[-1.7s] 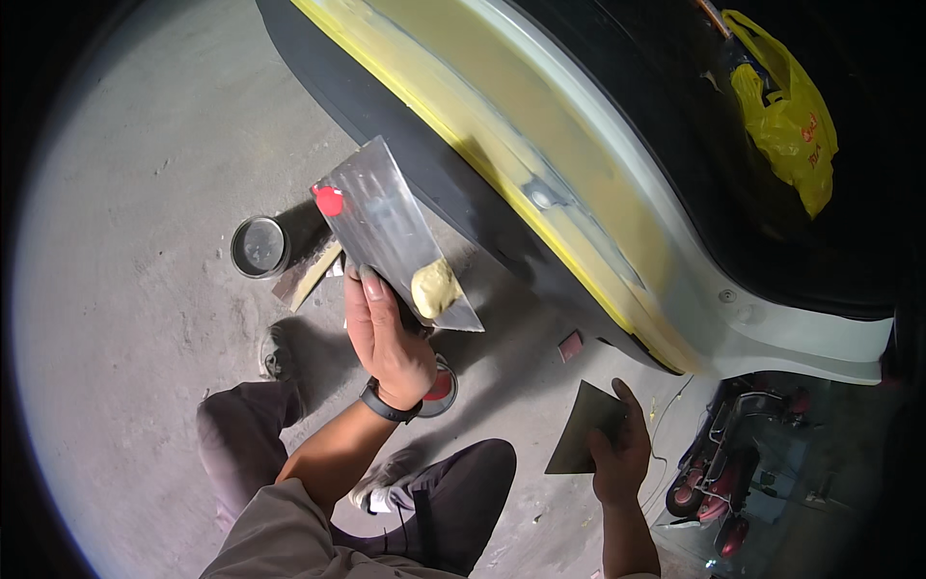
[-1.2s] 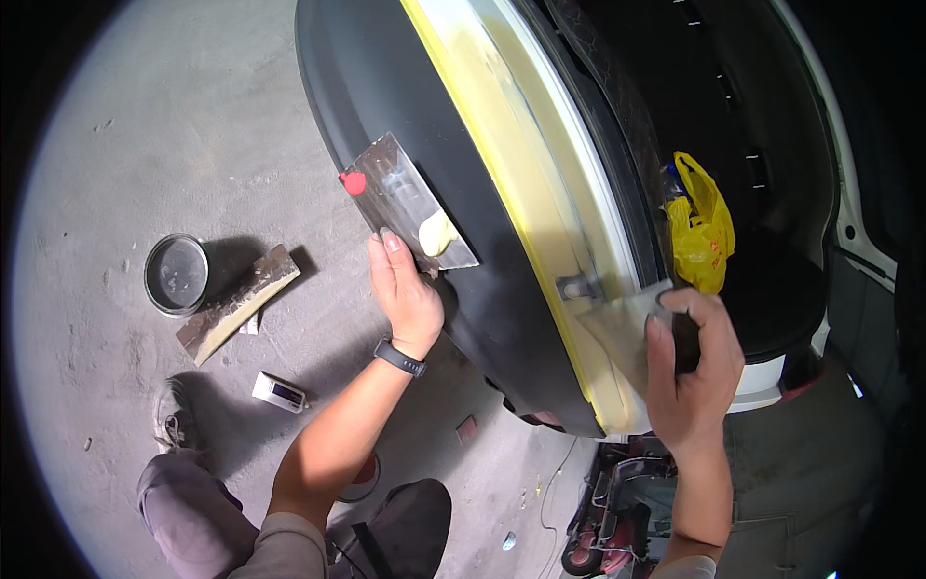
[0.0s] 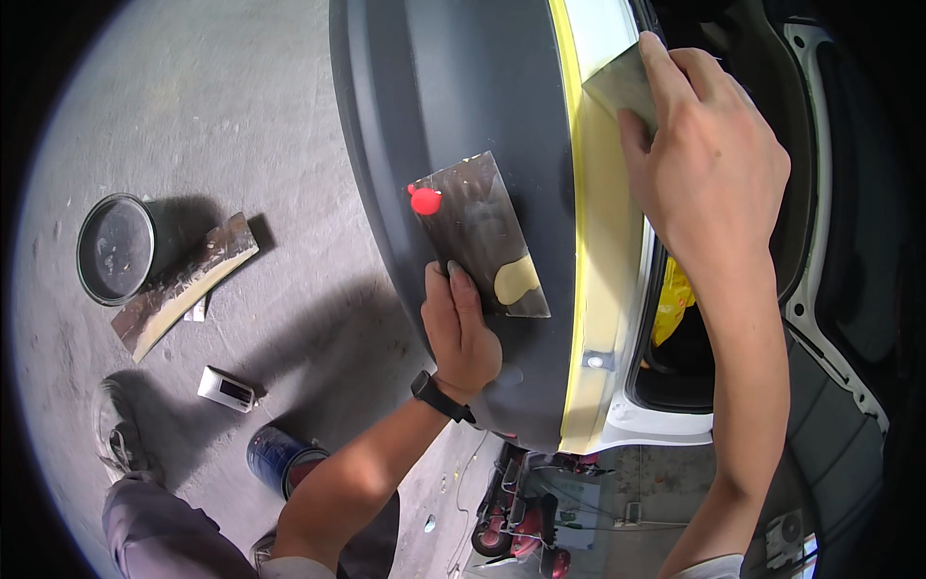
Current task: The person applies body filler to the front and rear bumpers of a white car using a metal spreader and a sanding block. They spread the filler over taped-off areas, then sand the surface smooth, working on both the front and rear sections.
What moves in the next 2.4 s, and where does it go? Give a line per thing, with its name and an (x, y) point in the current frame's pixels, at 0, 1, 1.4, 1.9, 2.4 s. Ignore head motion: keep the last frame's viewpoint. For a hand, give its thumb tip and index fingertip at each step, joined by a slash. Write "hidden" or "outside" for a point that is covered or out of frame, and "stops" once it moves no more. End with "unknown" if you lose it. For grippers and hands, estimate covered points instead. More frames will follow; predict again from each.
metal putty knife with red hardener blob: (477, 236) (472, 230) (477, 230) (485, 237) (500, 261)
small square metal spreader: (627, 87) (628, 228) (621, 290) (612, 348) (606, 372)
left hand: (454, 266)/(470, 284) (452, 264)/(459, 282) (456, 262)/(459, 279) (456, 257)/(456, 272) (459, 258)/(466, 260)
right hand: (650, 104)/(647, 42) (651, 248)/(656, 194) (640, 306)/(648, 266) (631, 357)/(636, 333) (620, 381)/(627, 361)

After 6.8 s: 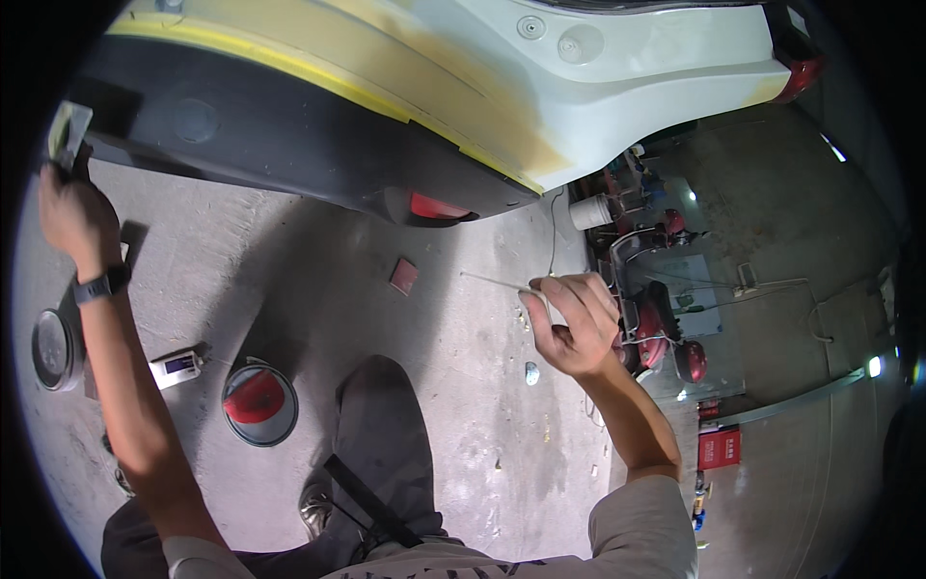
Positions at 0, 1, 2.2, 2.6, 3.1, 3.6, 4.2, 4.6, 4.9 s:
metal putty knife with red hardener blob: hidden (104, 222) hidden (41, 226) (57, 237) (65, 252) (74, 254) (91, 245) (105, 234)
small square metal spreader: (506, 285) (430, 186) hidden hidden hidden hidden outside (241, 11) (328, 53)
right hand: (533, 289)/(541, 278) (457, 188)/(484, 77) unknown

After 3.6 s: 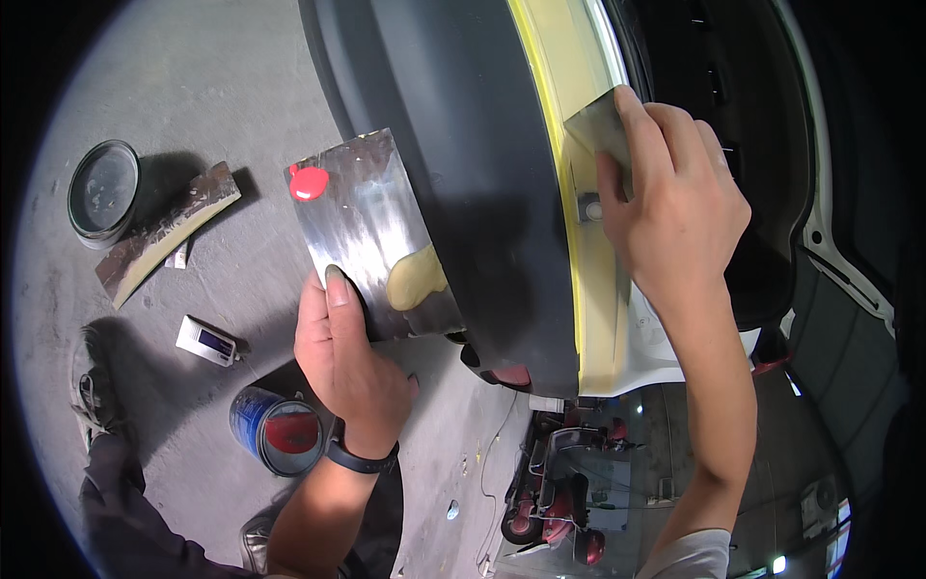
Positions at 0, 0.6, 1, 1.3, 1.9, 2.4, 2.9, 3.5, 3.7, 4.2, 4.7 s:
metal putty knife with red hardener blob: (372, 236) (382, 252) (390, 260) (406, 265) (401, 284) (402, 294) (410, 293) (407, 290) (419, 310) (465, 430) (401, 431)
small square metal spreader: (602, 127) (610, 228) (609, 274) (603, 318) (596, 377) (595, 391) (606, 389) (607, 390) (603, 395) (525, 444) (547, 400)
left hand: (329, 275)/(366, 269) (336, 283)/(374, 292) (343, 294)/(373, 284) (356, 296)/(383, 304) (363, 330)/(358, 296) (358, 343)/(361, 312) (367, 346)/(369, 309) (367, 343)/(367, 308) (382, 366)/(382, 331) (459, 439)/(461, 427) (422, 450)/(390, 413)
right hand: (621, 153)/(619, 93) (630, 243)/(632, 195) (626, 290)/(630, 252) (623, 328)/(627, 303) (618, 384)/(617, 369) (607, 405)/(608, 394) (614, 406)/(617, 394) (614, 404)/(617, 393) (608, 413)/(613, 403) (529, 449)/(528, 444) (553, 410)/(547, 401)

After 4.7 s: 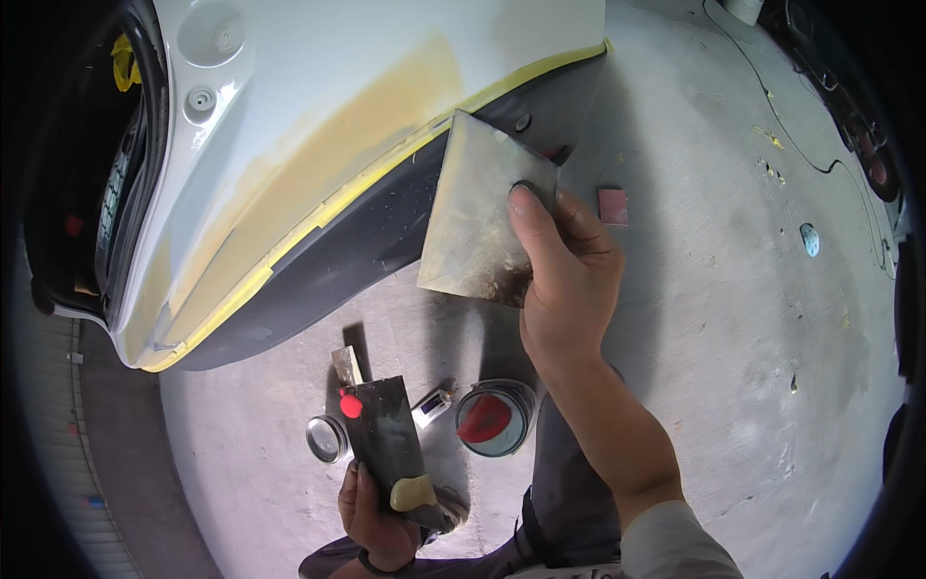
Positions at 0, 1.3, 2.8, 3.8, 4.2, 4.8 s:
metal putty knife with red hardener blob: (391, 447) (369, 477) (383, 456) (350, 476) (346, 492) (328, 524)
small square metal spreader: (485, 211) (374, 291) (490, 391) (421, 454) (282, 410) (221, 351)
left hand: (361, 477)/(368, 447) (341, 503)/(352, 482) (353, 480)/(376, 467) (329, 496)/(349, 475) (330, 501)/(349, 490) (319, 524)/(338, 526)
right hand: (523, 194)/(513, 185) (390, 282)/(399, 273) (478, 364)/(467, 348) (441, 472)/(420, 482) (258, 378)/(251, 391) (200, 337)/(187, 323)

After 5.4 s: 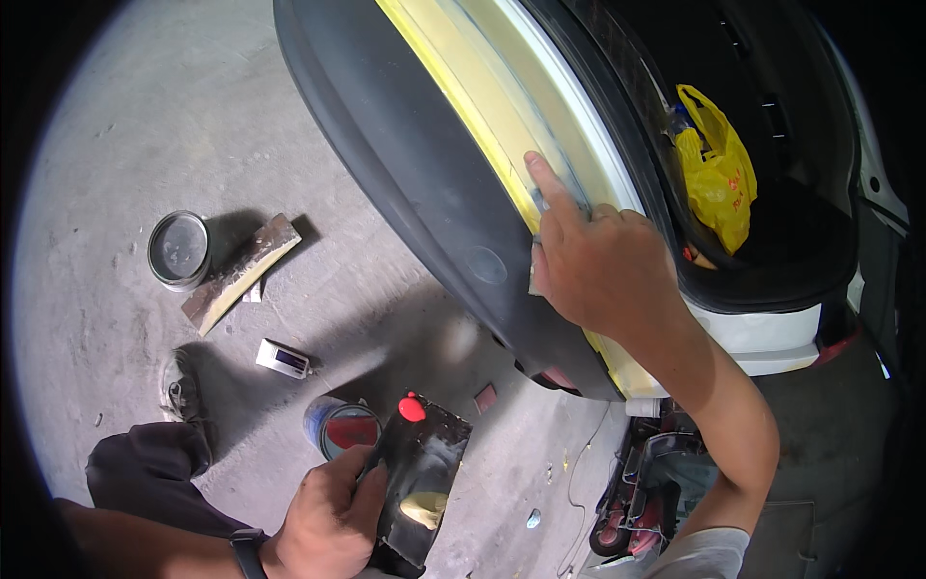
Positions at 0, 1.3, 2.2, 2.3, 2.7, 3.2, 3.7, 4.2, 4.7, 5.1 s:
metal putty knife with red hardener blob: (417, 478) (410, 472) (391, 439) (402, 446) (425, 432) (372, 437) (339, 447) (320, 440) (318, 387) (328, 413)
small square metal spreader: (537, 272) (523, 313) (512, 484) (499, 489) (487, 495) (420, 499) (375, 528) (344, 528) (341, 452) (375, 496)
left hand: (389, 473)/(404, 475) (384, 480)/(393, 493) (369, 453)/(377, 463) (384, 454)/(386, 466) (412, 188)/(440, 130) (434, 25)/outside (578, 266)/(631, 249) (501, 156)/(581, 166) outside (335, 15)/outside
right hand: (557, 242)/(582, 242) (551, 273)/(571, 287) (506, 416)/(482, 460) (492, 437)/(470, 475) (487, 435)/(471, 465) (437, 454)/(408, 481) (405, 470)/(372, 491) (389, 462)/(350, 484) (383, 392)/(341, 417) (407, 432)/(366, 446)

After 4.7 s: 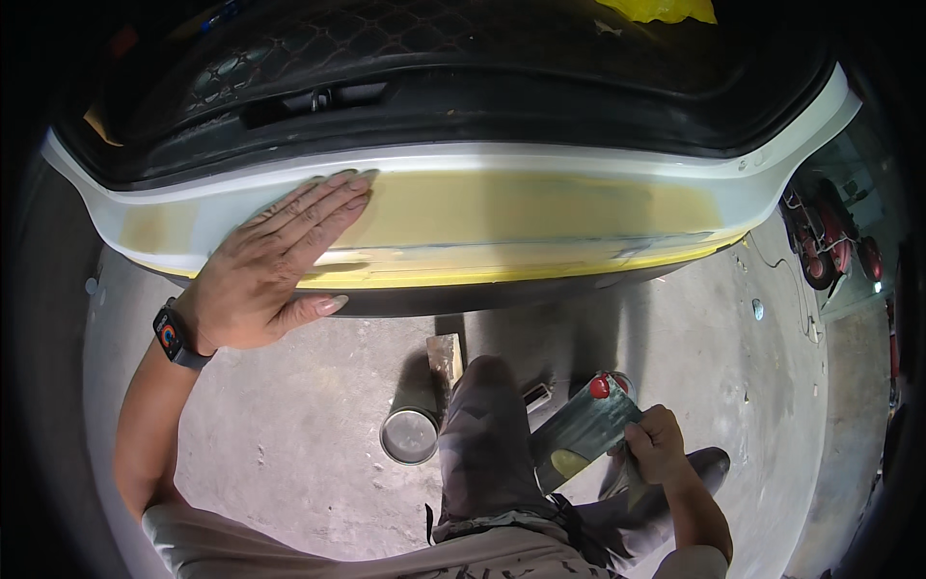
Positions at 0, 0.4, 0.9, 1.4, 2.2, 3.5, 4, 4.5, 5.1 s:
metal putty knife with red hardener blob: (583, 433) (604, 433) (601, 426) (612, 386) (605, 409) stops
small square metal spreader: (631, 470) (658, 468) (642, 445) (638, 474) (645, 462) (611, 455) (755, 408) (634, 469) (708, 404)
long filler-stained metal blade: (444, 362) (444, 362) (444, 362) (444, 362) (439, 399) (644, 399) (646, 424) (660, 415) (683, 416)
left hand: (341, 307)/(353, 199) (353, 351)/(342, 296) (598, 413)/(589, 428) (613, 383)/(602, 387) (436, 399)/(423, 397) (656, 371)/(656, 368) (638, 404)/(648, 391) (676, 388)/(672, 395) (684, 422)/(687, 439)
right hand: (625, 426)/(616, 453) (649, 422)/(636, 447) (653, 425)/(647, 417) (642, 463)/(640, 443) (641, 458)/(636, 432) (608, 469)/(615, 458) (752, 416)/(751, 416) (621, 481)/(629, 473) (715, 413)/(716, 402)

